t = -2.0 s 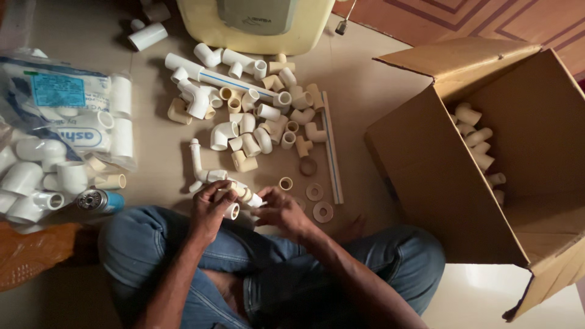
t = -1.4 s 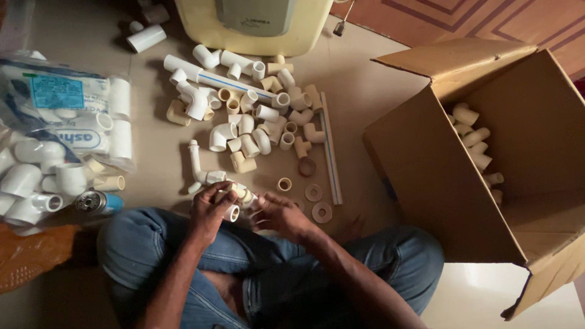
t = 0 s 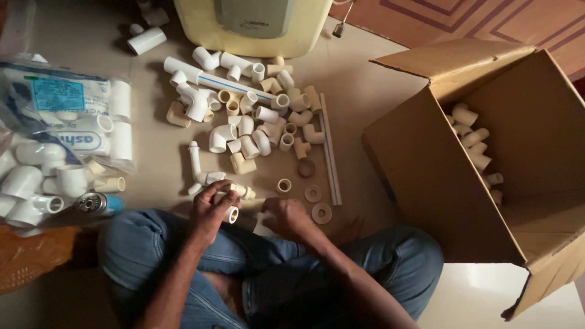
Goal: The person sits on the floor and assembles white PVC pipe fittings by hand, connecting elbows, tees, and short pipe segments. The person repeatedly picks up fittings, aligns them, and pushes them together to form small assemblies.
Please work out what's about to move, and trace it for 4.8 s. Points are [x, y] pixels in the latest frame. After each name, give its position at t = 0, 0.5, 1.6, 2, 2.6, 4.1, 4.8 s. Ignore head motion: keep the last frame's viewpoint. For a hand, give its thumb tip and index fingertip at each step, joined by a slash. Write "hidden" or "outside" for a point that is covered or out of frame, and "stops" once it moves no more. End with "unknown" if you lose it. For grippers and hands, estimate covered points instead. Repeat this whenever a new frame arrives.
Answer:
short cream threaded plug: [243, 191] [248, 196] [246, 210] [243, 212] stops
left hand: [234, 194]/[233, 184] [241, 196]/[241, 187] [232, 197]/[216, 168] [224, 187]/[217, 167] [227, 194]/[223, 169] [215, 182]/[214, 170] [220, 185]/[219, 169]
right hand: [264, 221]/[262, 210] [260, 216]/[252, 188] [254, 217]/[249, 199] [249, 224]/[245, 207] [252, 229]/[245, 210] [252, 223]/[250, 206] [249, 224]/[248, 211]

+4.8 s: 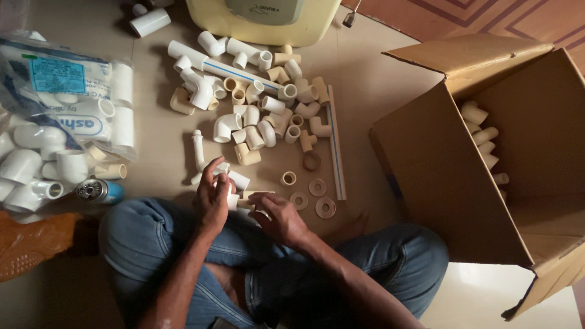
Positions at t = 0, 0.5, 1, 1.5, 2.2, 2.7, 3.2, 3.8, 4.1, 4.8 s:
white fitting with brass threaded socket: [230, 199] [232, 200] [231, 201] [230, 200] [219, 192] [229, 206] [231, 207] [228, 207] [226, 206] [228, 196]
short cream threaded plug: [245, 204] [246, 206] [247, 207] [257, 206] [270, 204] [269, 209] stops
white elbow with long cream threaded plug: hidden hidden hidden hidden hidden hidden hidden hidden [495, 144] [536, 130]
left hand: [224, 176]/[223, 160] [227, 177]/[226, 160] [225, 176]/[226, 162] [221, 174]/[225, 163] [194, 170]/[207, 160] [226, 175]/[234, 173] [231, 175]/[238, 176] [227, 179]/[234, 176] [224, 176]/[232, 177] [224, 169]/[231, 170]
right hand: [253, 216]/[252, 203] [250, 215]/[251, 200] [260, 197]/[260, 217] [265, 207]/[270, 194] [274, 205]/[276, 196] [443, 153]/[436, 145] [483, 158]/[479, 160] [454, 165]/[450, 161] [508, 145]/[503, 146] [555, 137]/[538, 119]

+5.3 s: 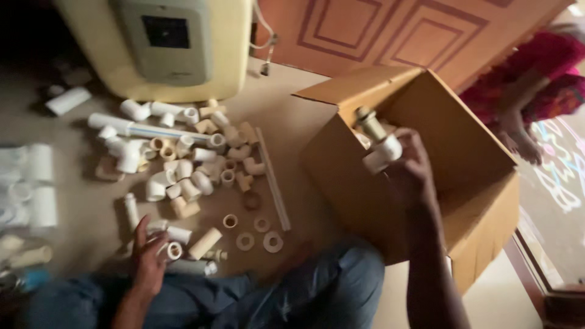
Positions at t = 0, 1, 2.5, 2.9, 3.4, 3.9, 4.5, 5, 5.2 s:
white fitting with brass threaded socket: [170, 249] [151, 248] [163, 242] [166, 237] hidden hidden [149, 252] hidden hidden
cream tee fitting: [205, 243] [205, 243] [205, 243] [205, 243] [205, 243] [205, 243] [203, 232] [157, 228] [163, 230]
white elbow with long cream threaded plug: [385, 146] [204, 243] [221, 216] [217, 213] [222, 208] [227, 205] [225, 208] [215, 216] [211, 221]
left hand: [163, 236]/[151, 217] [137, 238]/[150, 221] [167, 233]/[165, 219] [178, 236]/[171, 221] [178, 243]/[172, 227] [170, 237]/[170, 227] [203, 242]/[195, 226] [164, 235]/[159, 219] [171, 238]/[164, 222]
right hand: [396, 159]/[391, 137] [204, 256]/[201, 236] [223, 228]/[226, 212] [225, 215]/[219, 210] [228, 211]/[225, 206] [233, 206]/[230, 202] [229, 211]/[228, 206] [225, 226]/[225, 208] [224, 228]/[217, 212]

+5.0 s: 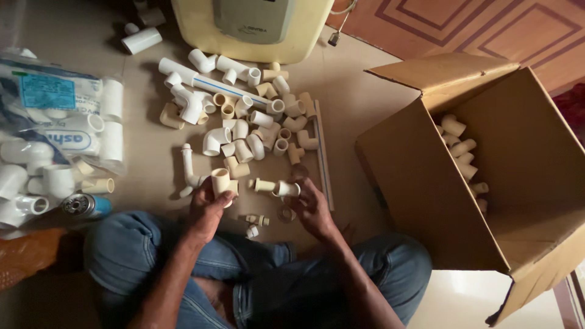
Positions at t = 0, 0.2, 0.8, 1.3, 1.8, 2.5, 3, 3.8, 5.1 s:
cream tee fitting: [222, 186] [227, 188] [224, 189] [230, 194] [228, 193] [231, 197] [221, 190] [224, 192] [227, 196]
white elbow with long cream threaded plug: [280, 188] [277, 192] [274, 195] [276, 195] [276, 190] [277, 202] [273, 191] [276, 203] [275, 200]
left hand: [232, 194]/[228, 178] [237, 197]/[232, 181] [237, 199]/[235, 179] [244, 205]/[240, 182] [242, 203]/[239, 180] [248, 210]/[244, 184] [240, 201]/[233, 182] [241, 198]/[237, 178] [248, 208]/[240, 180]
right hand: [287, 200]/[290, 183] [287, 201]/[286, 185] [279, 206]/[279, 188] [289, 191]/[285, 186] [290, 196]/[284, 185] [295, 185]/[288, 209] [298, 192]/[299, 174] [289, 191]/[286, 220] [287, 195]/[284, 184]

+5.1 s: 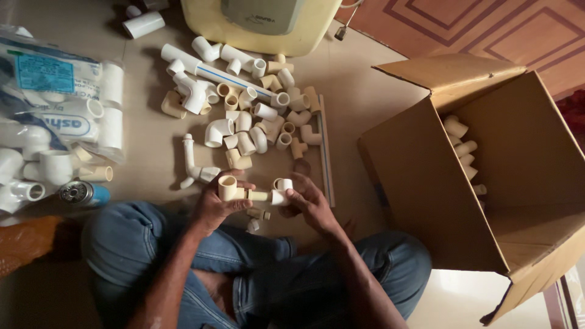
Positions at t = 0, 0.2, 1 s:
left hand: [250, 203]/[243, 174] [248, 201]/[241, 172] [238, 191]/[236, 170]
right hand: [290, 191]/[286, 179] [287, 191]/[281, 181] [294, 188]/[284, 204]

